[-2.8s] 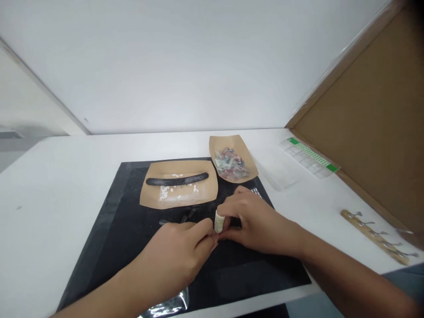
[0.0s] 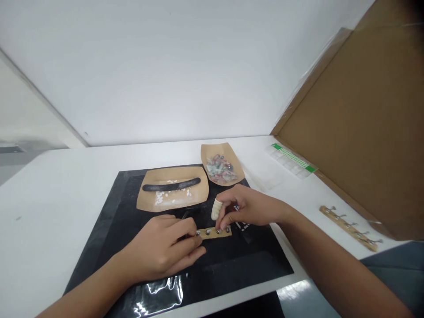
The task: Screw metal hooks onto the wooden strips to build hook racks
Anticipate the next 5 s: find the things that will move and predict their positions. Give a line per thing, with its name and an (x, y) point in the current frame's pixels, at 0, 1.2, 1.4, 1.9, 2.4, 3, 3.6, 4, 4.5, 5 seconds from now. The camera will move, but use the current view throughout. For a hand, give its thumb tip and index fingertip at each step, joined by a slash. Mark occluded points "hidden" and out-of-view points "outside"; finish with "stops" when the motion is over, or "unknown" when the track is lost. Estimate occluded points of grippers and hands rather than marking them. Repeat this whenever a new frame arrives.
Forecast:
left hand: (200, 245)/(200, 242) (200, 240)/(204, 234) (204, 251)/(207, 236) (200, 234)/(204, 230) (199, 234)/(198, 227) (193, 229)/(198, 226) (194, 222)/(196, 224) (193, 221)/(194, 224) (194, 222)/(196, 224) (195, 214)/(189, 213)
right hand: (217, 231)/(222, 225) (213, 249)/(212, 216) (210, 240)/(212, 210) (200, 232)/(203, 215) (206, 251)/(200, 217) (200, 224)/(204, 211) (199, 220)/(200, 214) (201, 226)/(194, 217) (202, 224)/(203, 218) (207, 230)/(201, 232)

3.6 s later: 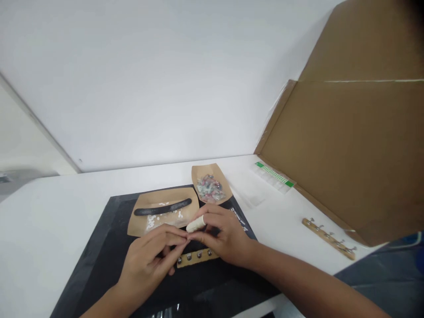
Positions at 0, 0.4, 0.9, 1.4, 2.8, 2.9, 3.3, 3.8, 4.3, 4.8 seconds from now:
left hand: (184, 242)/(186, 244) (183, 241)/(184, 244) (184, 242)/(186, 245) (184, 234)/(179, 235) (179, 267)/(194, 255) (180, 267)/(194, 255) (181, 268)/(194, 259) stops
right hand: (188, 239)/(189, 234) (190, 245)/(184, 237) (191, 243)/(192, 237) (196, 249)/(190, 251) (209, 263)/(219, 253) (209, 263)/(221, 252) (207, 264)/(219, 253) (207, 262)/(220, 253) (209, 268)/(219, 248) (208, 263)/(216, 252)

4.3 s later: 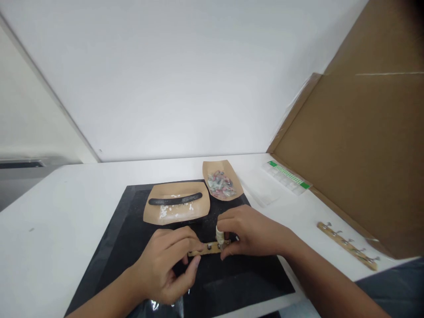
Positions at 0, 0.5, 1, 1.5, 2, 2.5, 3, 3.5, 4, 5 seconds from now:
left hand: (193, 257)/(208, 249) (193, 258)/(207, 250) (195, 257)/(208, 250) (194, 255)/(208, 248) (193, 254)/(206, 248) (194, 255)/(206, 249) (193, 256)/(205, 250) (194, 256)/(207, 251) (192, 258)/(205, 252) (191, 249)/(202, 247)
right hand: (220, 260)/(230, 242) (219, 255)/(227, 246) (219, 251)/(229, 247) (219, 254)/(231, 246) (222, 256)/(225, 243) (230, 257)/(238, 245) (228, 258)/(242, 242) (228, 256)/(235, 242) (232, 220)/(230, 215) (241, 174)/(244, 178)

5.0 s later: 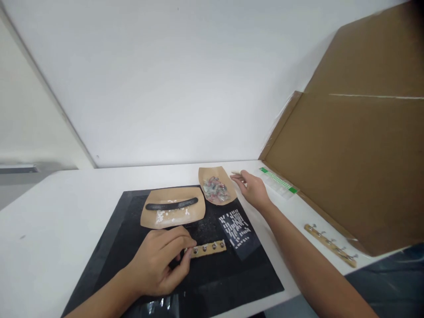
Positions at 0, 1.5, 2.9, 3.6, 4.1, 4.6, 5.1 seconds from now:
left hand: (187, 250)/(198, 248) (179, 227)/(186, 224) (208, 249)/(206, 257) (205, 250)/(209, 256) (204, 251)/(209, 254) (205, 251)/(207, 257) (206, 252)/(204, 256)
right hand: (235, 180)/(237, 184) (242, 177)/(243, 172) (228, 191)/(238, 165) (224, 196)/(232, 170) (223, 199)/(229, 171) (223, 199)/(229, 171) (225, 197)/(234, 168)

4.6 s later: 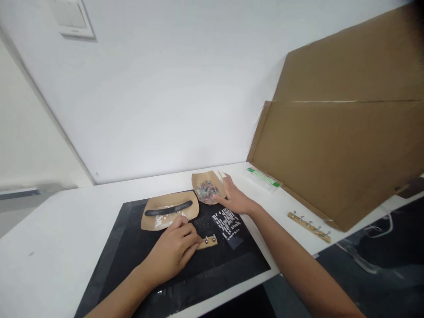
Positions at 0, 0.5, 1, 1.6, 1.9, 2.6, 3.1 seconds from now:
left hand: (199, 242)/(201, 247) (200, 242)/(199, 247) (195, 238)/(200, 234) (198, 245)/(200, 245) (197, 242)/(200, 244) (197, 241)/(199, 240) (198, 241)/(198, 241)
right hand: (213, 197)/(216, 172) (214, 195)/(220, 169) (218, 191)/(228, 166) (216, 196)/(221, 171) (215, 197)/(220, 171) stops

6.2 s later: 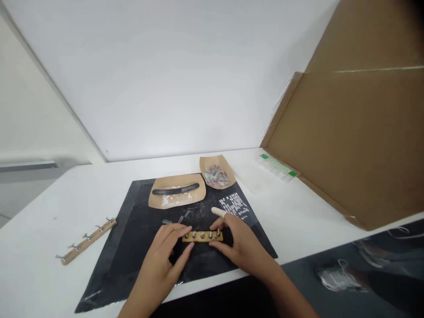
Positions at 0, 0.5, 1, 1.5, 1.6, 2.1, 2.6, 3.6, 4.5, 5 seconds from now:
left hand: (189, 245)/(192, 228) (185, 238)/(189, 233) (185, 238)/(191, 235) (185, 238)/(187, 230) (184, 238)/(186, 231) (184, 238)/(185, 233) (171, 233)/(170, 230) (171, 231)/(169, 237) (158, 268)/(160, 254) (162, 238)/(164, 231)

